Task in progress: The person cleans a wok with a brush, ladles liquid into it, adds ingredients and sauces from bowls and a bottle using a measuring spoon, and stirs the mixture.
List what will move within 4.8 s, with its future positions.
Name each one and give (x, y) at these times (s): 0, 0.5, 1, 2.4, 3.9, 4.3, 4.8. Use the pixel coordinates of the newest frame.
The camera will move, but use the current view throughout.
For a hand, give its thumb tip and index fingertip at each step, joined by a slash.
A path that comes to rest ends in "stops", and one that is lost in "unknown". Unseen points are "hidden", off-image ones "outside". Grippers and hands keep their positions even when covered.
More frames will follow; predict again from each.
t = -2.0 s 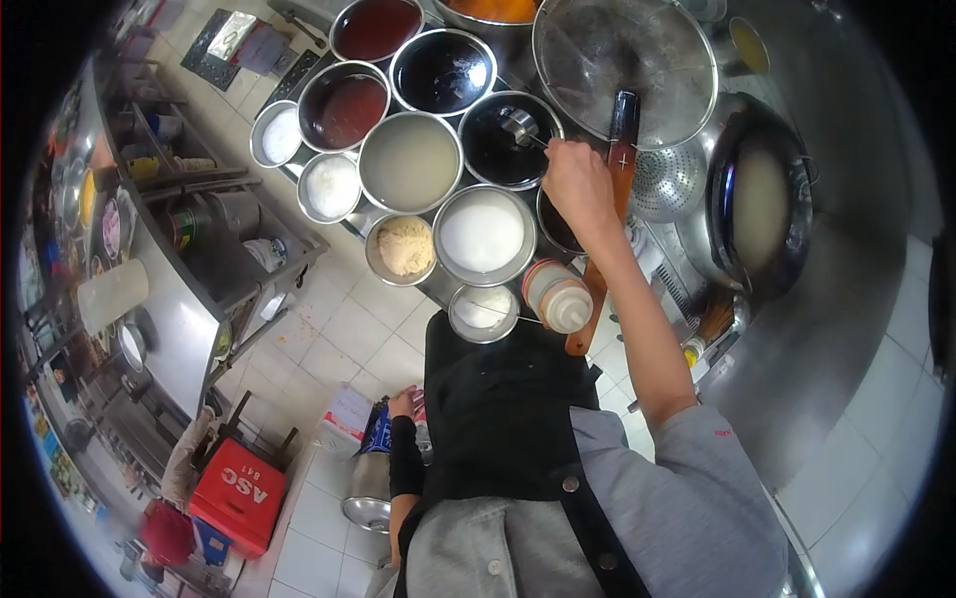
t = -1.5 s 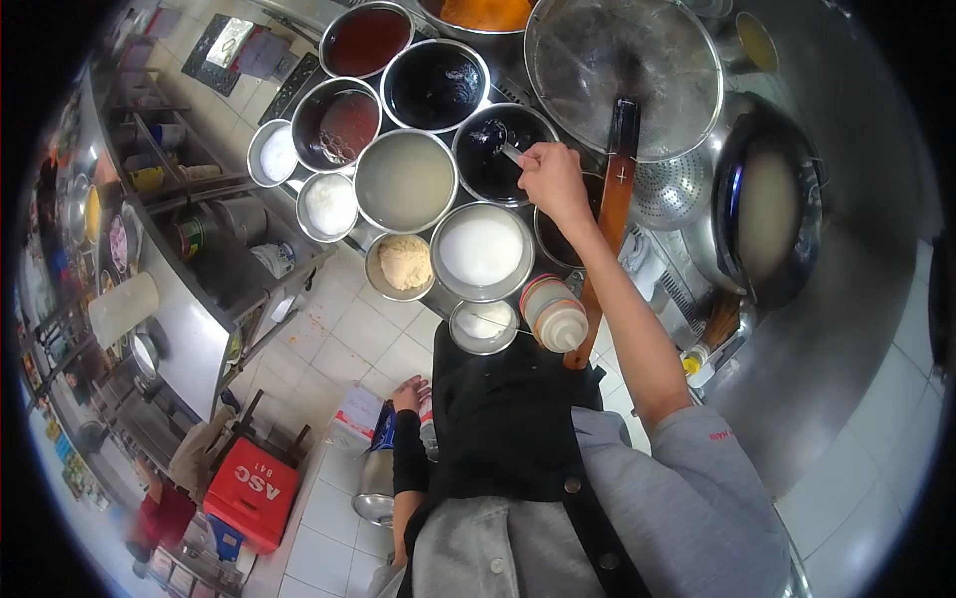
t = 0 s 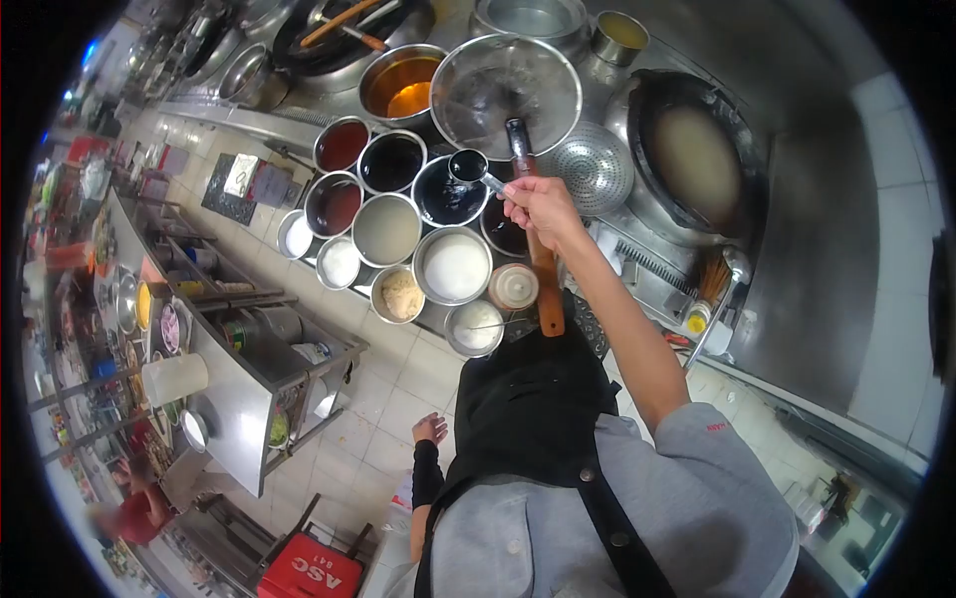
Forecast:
metal measuring spoon: (472, 167) (677, 148) (741, 168) (742, 186) hidden hidden hidden
left hand: (433, 418)/(436, 412) (485, 397)/(487, 394) (515, 376)/(514, 371) (595, 335)/(582, 306) (603, 513)/(598, 511) (644, 504)/(644, 504) (653, 527)/(650, 525)
right hand: (507, 187)/(503, 195) (688, 175)/(683, 181) (743, 171)/(741, 173) (744, 216)/(745, 207) (589, 333)/(584, 336) (586, 355)/(587, 356) (547, 471)/(536, 465)

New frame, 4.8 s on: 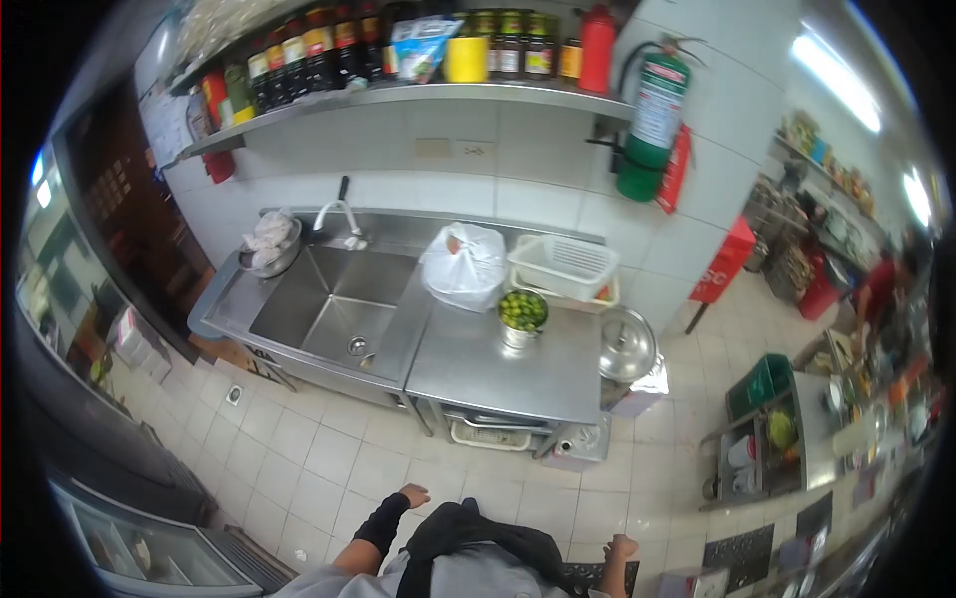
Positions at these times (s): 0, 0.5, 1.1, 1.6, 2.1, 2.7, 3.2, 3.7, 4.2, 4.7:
dark sauce bottle with red cap: hidden (319, 57) (319, 57) (321, 55) (334, 35) (387, 217) (487, 537) outside outside hidden
left hand: (431, 499)/(427, 492) (373, 250)/(371, 230) (290, 47)/(291, 31) (301, 33)/(305, 22) (297, 39)/(302, 19) (353, 175)/(381, 161) (482, 548)/(511, 551) outside outside unknown
right hand: (604, 546)/(610, 543) (526, 426)/(524, 425) (322, 108)/(336, 82) (302, 45)/(332, 25) (333, 13)/(351, 9) (356, 193)/(403, 171) (455, 526)/(535, 546) outside unknown

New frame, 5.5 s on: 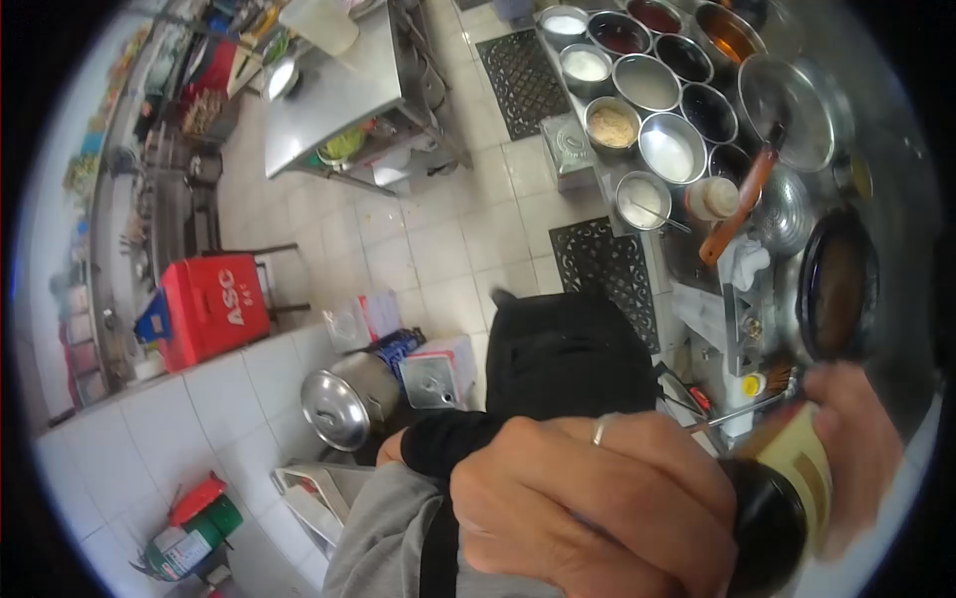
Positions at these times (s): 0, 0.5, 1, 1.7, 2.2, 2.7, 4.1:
dark sauce bottle with red cap: (777, 486) (276, 205) (305, 98) (244, 78) (247, 86) (248, 87) (263, 79)
left hand: outside (168, 282)/(186, 275) (246, 165)/(246, 162) (235, 118)/(236, 118) (90, 145)/(87, 147) (119, 131)/(114, 132) (277, 88)/(273, 71)
right hand: (802, 433)/(825, 398) (355, 207)/(357, 155) (295, 111)/(311, 79) (251, 79)/(246, 63) (252, 78)/(253, 67) (253, 86)/(253, 77) (254, 78)/(256, 73)

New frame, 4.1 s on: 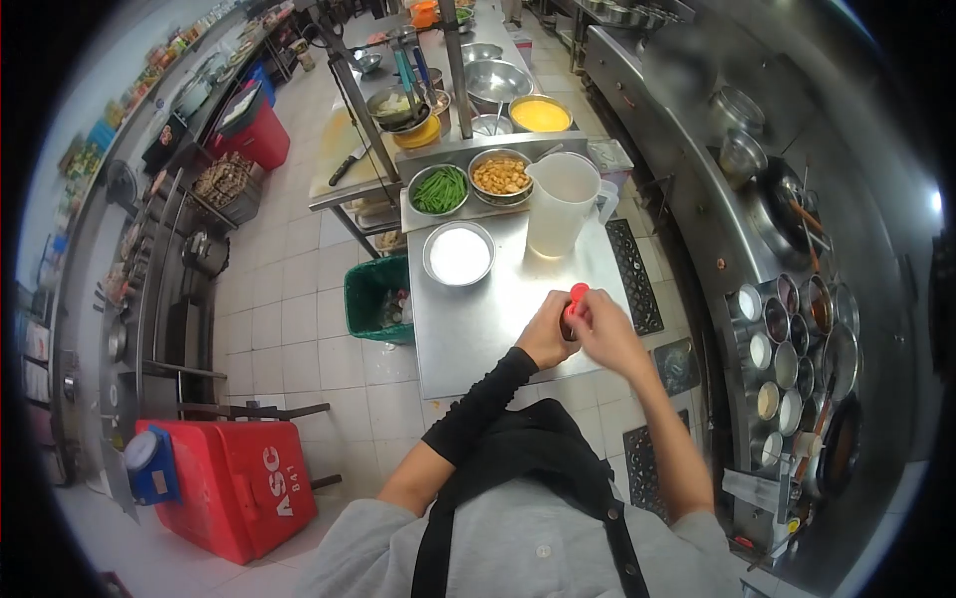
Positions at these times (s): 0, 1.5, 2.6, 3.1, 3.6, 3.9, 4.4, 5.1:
metal measuring spoon: hidden hidden hidden (796, 493) (796, 493) (823, 486) (856, 468) (858, 469)
dark sauce bottle with red cap: (572, 317) (563, 309) (745, 539) (799, 557) (825, 552) (839, 528) (855, 494) (857, 494)
left hand: (580, 337)/(576, 304) (574, 325)/(558, 288) (736, 560)/(760, 541) (823, 541)/(817, 542) (790, 508)/(786, 509) (819, 496)/(815, 499) (853, 471)/(850, 473) (855, 471)/(852, 473)
right hand: (576, 318)/(582, 311) (389, 341)/(379, 327) (720, 550)/(760, 527) (797, 548)/(805, 556) (825, 543)/(828, 555) (840, 520)/(844, 528) (850, 499)/(857, 495) (852, 499)/(860, 495)

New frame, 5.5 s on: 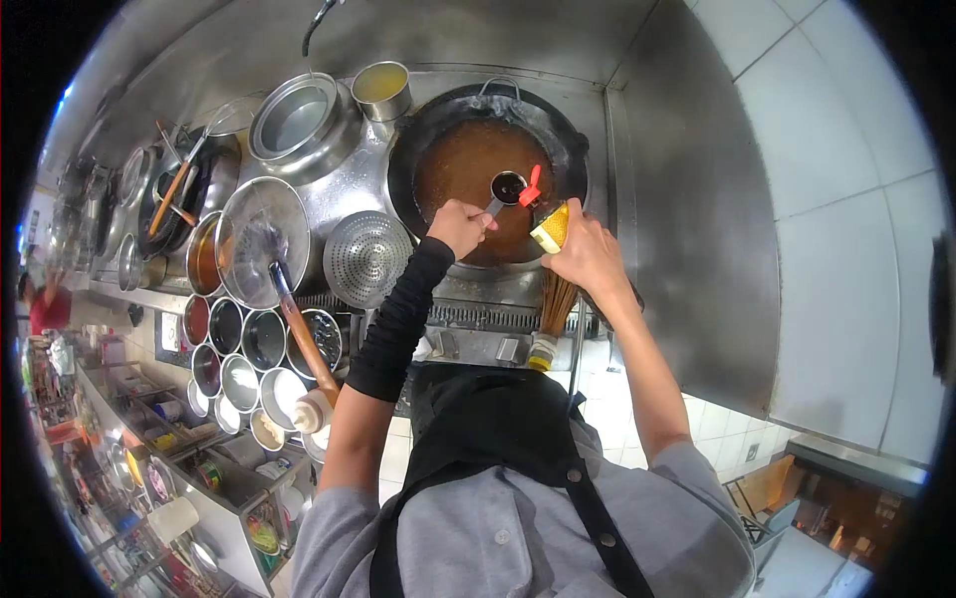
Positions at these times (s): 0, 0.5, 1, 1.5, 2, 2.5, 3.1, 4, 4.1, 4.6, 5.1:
metal measuring spoon: (506, 190) (506, 186) (493, 178) (477, 156) (491, 187) (491, 187) (494, 187) (463, 170) (461, 166) (464, 202) (451, 176)
dark sauce bottle with red cap: (557, 230) (555, 228) (550, 226) (555, 238) (533, 226) (531, 226) (533, 225) (581, 242) (602, 252) (639, 313) (628, 321)
left hand: (488, 218)/(489, 228) (488, 213)/(490, 225) (483, 194)/(473, 193) (461, 183)/(454, 181) (468, 205)/(467, 210) (468, 206)/(467, 211) (470, 205)/(470, 211) (460, 191)/(449, 187) (455, 190)/(447, 188) (461, 210)/(452, 207) (436, 206)/(431, 200)
right hand: (555, 258)/(574, 215) (550, 256)/(572, 212) (535, 240)/(571, 199) (540, 257)/(576, 219) (528, 255)/(549, 213) (527, 257)/(549, 214) (528, 256)/(552, 213) (555, 231)/(626, 183) (578, 237)/(669, 188) (628, 287)/(719, 240) (629, 287)/(687, 248)

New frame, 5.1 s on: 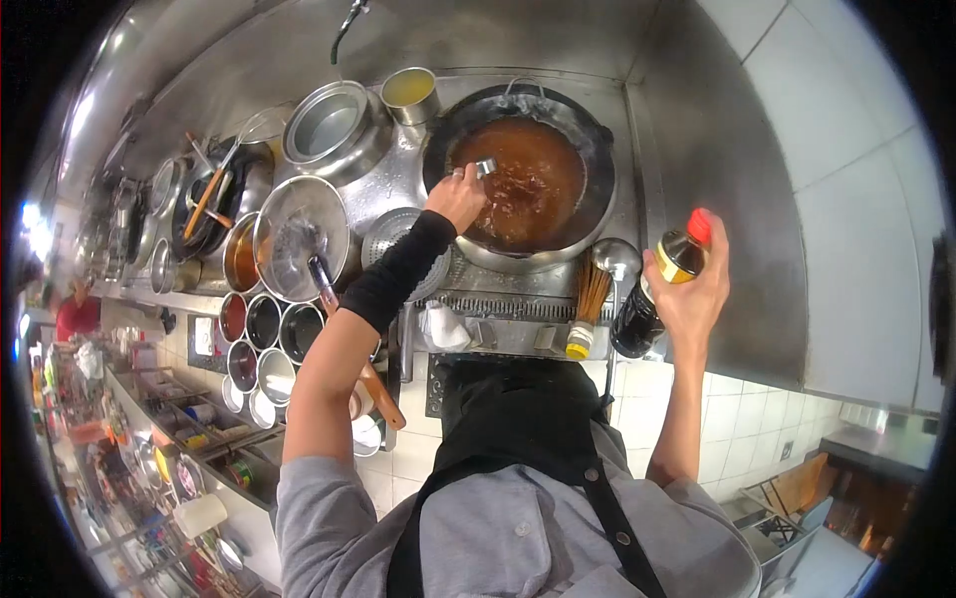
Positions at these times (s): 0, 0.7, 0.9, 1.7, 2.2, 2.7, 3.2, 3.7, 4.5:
dark sauce bottle with red cap: (660, 284) (709, 517) (710, 575) hidden hidden hidden hidden hidden hidden
left hand: (472, 194)/(466, 190) (422, 284)/(410, 276) (482, 294)/(463, 271) (720, 509)/(723, 508) (760, 482)/(760, 480) (703, 497)/(702, 493) (719, 523)/(719, 515) (581, 593)/(589, 592) (426, 555)/(424, 541)
right hand: (659, 253)/(708, 209) (722, 494)/(774, 501) (722, 556)/(756, 573) unknown

